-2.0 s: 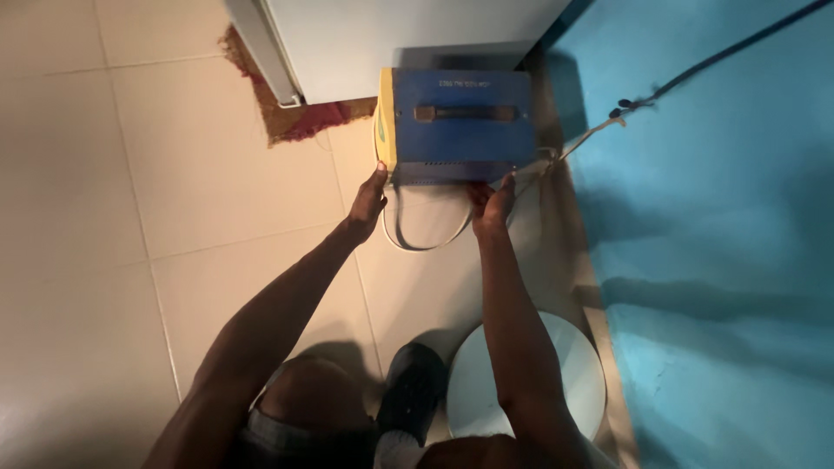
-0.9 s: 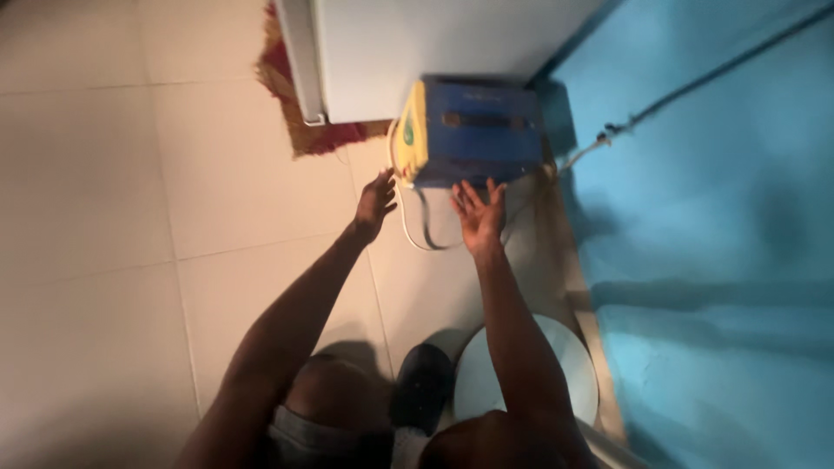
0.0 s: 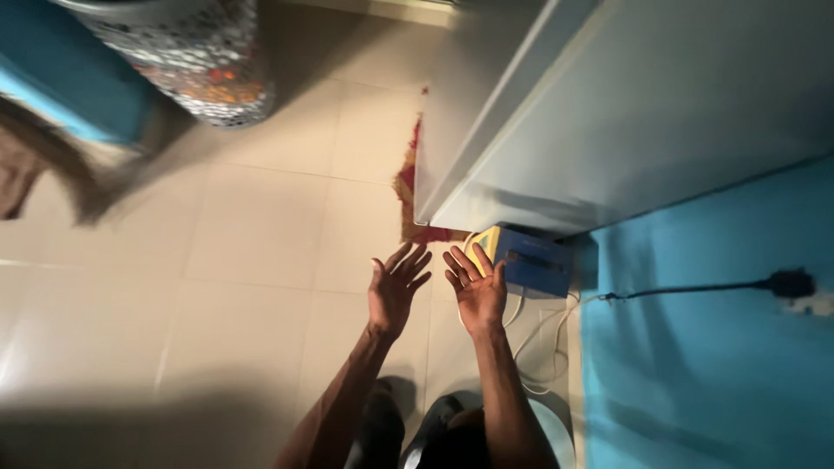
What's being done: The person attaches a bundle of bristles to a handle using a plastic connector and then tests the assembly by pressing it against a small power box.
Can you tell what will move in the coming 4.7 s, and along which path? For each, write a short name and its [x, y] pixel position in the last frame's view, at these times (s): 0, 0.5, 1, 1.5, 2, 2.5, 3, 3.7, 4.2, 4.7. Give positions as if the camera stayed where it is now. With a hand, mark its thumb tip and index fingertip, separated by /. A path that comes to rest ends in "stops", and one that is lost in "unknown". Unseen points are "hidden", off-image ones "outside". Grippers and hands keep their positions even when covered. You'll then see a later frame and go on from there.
straw hand broom: [55, 154] [55, 154] [55, 154] [55, 154] [55, 154] [55, 154] [55, 154] [54, 122] [81, 150] [109, 184]
left hand: [373, 258]/[411, 242] [280, 291]/[325, 271] outside outside outside outside outside outside outside outside
right hand: [502, 260]/[473, 243] [455, 243]/[397, 228] [303, 135]/[217, 156] outside/[71, 12] outside outside outside outside outside outside

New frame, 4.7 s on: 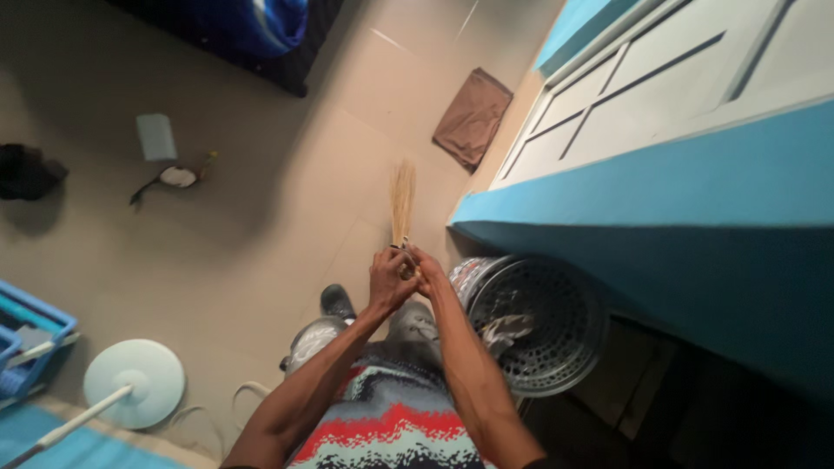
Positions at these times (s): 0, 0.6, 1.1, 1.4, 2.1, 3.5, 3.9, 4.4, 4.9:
straw hand broom: [403, 224] [360, 227] [340, 216] [326, 219] [316, 216] [322, 208] [300, 202] [304, 198] [336, 214]
left hand: [414, 273]/[410, 265] [344, 308]/[344, 304] [311, 325]/[305, 324] [299, 328]/[293, 321] [250, 322]/[255, 323] [274, 329]/[268, 328] [278, 329]/[272, 328] [285, 332]/[275, 321] [286, 303]/[285, 307]
right hand: [413, 239]/[401, 247] [354, 271]/[346, 276] [320, 264]/[319, 284] [310, 274]/[309, 286] [301, 277]/[291, 283] [303, 252]/[294, 273] [290, 265]/[284, 283] [296, 269]/[289, 286] [314, 263]/[305, 283]

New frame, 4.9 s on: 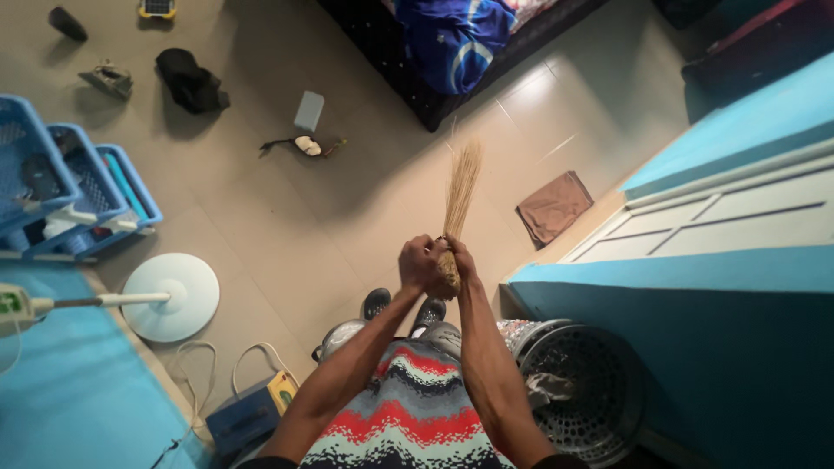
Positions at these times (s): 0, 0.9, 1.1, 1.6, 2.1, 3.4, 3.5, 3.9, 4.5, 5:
straw hand broom: [457, 211] [460, 245] [481, 257] [493, 277] [514, 271] [458, 247] [475, 257] [451, 237] [499, 238] [495, 214]
left hand: [443, 241]/[434, 246] [455, 277]/[456, 275] [457, 277]/[461, 284] [457, 276]/[462, 283] [460, 267]/[465, 275] [431, 262]/[441, 269] [433, 261]/[443, 268] [439, 255]/[448, 262] [460, 246]/[470, 254] [443, 221]/[452, 231]
right hand: [449, 231]/[437, 242] [441, 301]/[444, 293] [451, 299]/[455, 294] [480, 305]/[477, 306] [494, 303]/[503, 298] [455, 305]/[464, 294] [461, 306]/[472, 300] [458, 292]/[466, 278] [488, 276]/[490, 274] [479, 262]/[493, 253]

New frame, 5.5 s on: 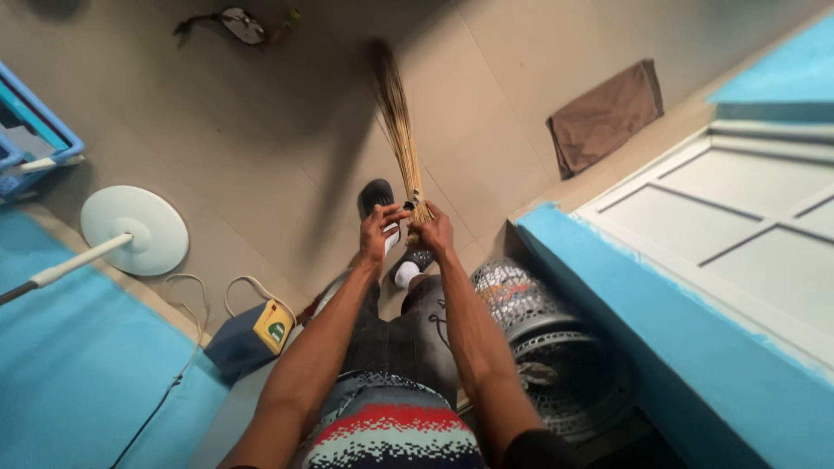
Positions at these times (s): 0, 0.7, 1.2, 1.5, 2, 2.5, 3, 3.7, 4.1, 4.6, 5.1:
straw hand broom: [403, 146] [405, 105] [409, 58] [343, 34] [350, 80] [350, 114] [387, 137] [389, 55] [399, 116] [356, 53] [436, 102]
left hand: [376, 208]/[398, 209] [347, 171]/[375, 168] [333, 136]/[361, 132] [328, 124]/[356, 117] [317, 144]/[343, 130] [354, 201]/[369, 176] [416, 199]/[425, 174] [429, 148]/[435, 124] [426, 148]/[430, 124] [427, 168]/[427, 144] [410, 186]/[413, 158]
right hand: [412, 227]/[426, 206] [409, 177]/[415, 163] [422, 127]/[426, 114] [397, 108]/[400, 83] [393, 137]/[393, 132] [394, 143]/[395, 147] [493, 174]/[479, 172] [457, 40]/[458, 37] [495, 111]/[459, 92] [440, 48]/[419, 37] [493, 68]/[484, 69]

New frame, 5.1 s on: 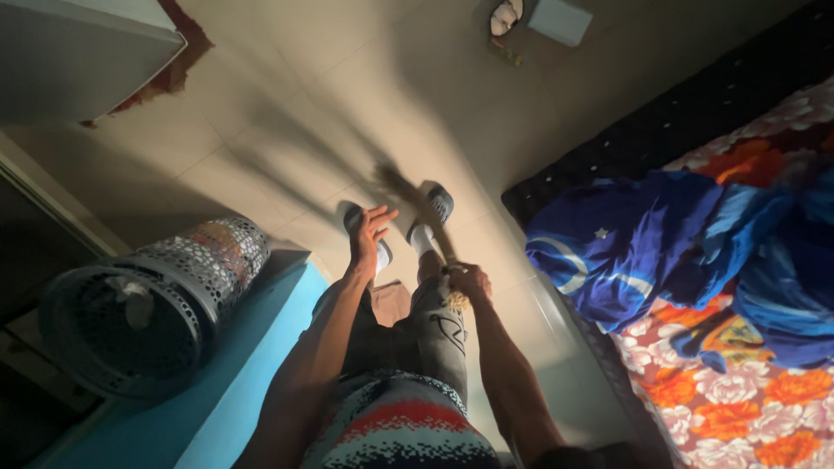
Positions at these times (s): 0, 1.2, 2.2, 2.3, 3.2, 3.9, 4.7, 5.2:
straw hand broom: [427, 221] [405, 169] [356, 125] [328, 139] [311, 88] [385, 18] outside [321, 4]
left hand: [360, 208]/[384, 206] [305, 233]/[335, 228] [309, 176]/[338, 175] [308, 168]/[337, 168] [298, 124]/[329, 124] [261, 77]/[300, 86] [229, 53]/[270, 65] [235, 20]/[275, 36]
right hand: [448, 272]/[448, 261] [390, 251]/[409, 227] [369, 213]/[384, 187] [359, 218]/[371, 194] [342, 172]/[348, 155] [366, 118]/[391, 102] [341, 85]/[362, 65] [329, 85]/[344, 72]

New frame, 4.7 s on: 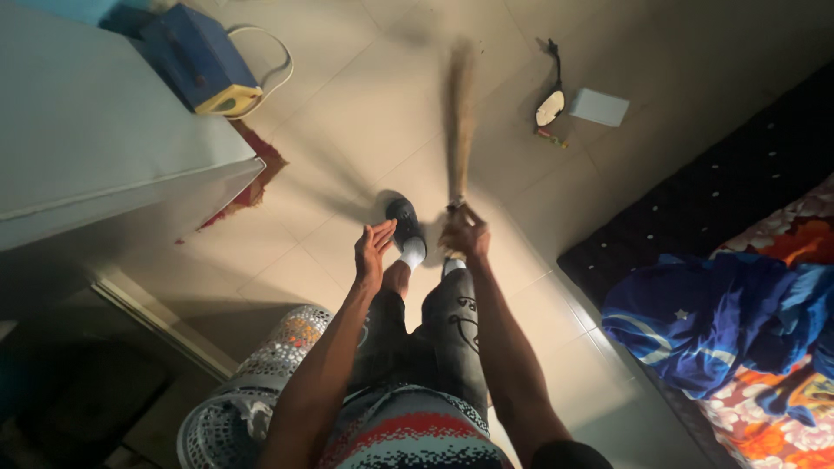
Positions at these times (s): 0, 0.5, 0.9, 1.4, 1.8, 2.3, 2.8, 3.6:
straw hand broom: [459, 146] [414, 157] [495, 104] [434, 113] [466, 96] [488, 112] [377, 101] [231, 69]
left hand: [364, 229]/[387, 223] [369, 204]/[392, 202] [382, 185]/[406, 185] [386, 168]/[409, 169] [395, 162]/[419, 164] [416, 153]/[428, 153] [369, 157]/[374, 156] [196, 59]/[205, 57]
right hand: [445, 228]/[459, 207] [429, 223]/[436, 207] [476, 183]/[484, 170] [438, 191]/[446, 174] [472, 172]/[479, 163] [478, 193]/[486, 171] [405, 124]/[388, 127] [250, 37]/[249, 60]

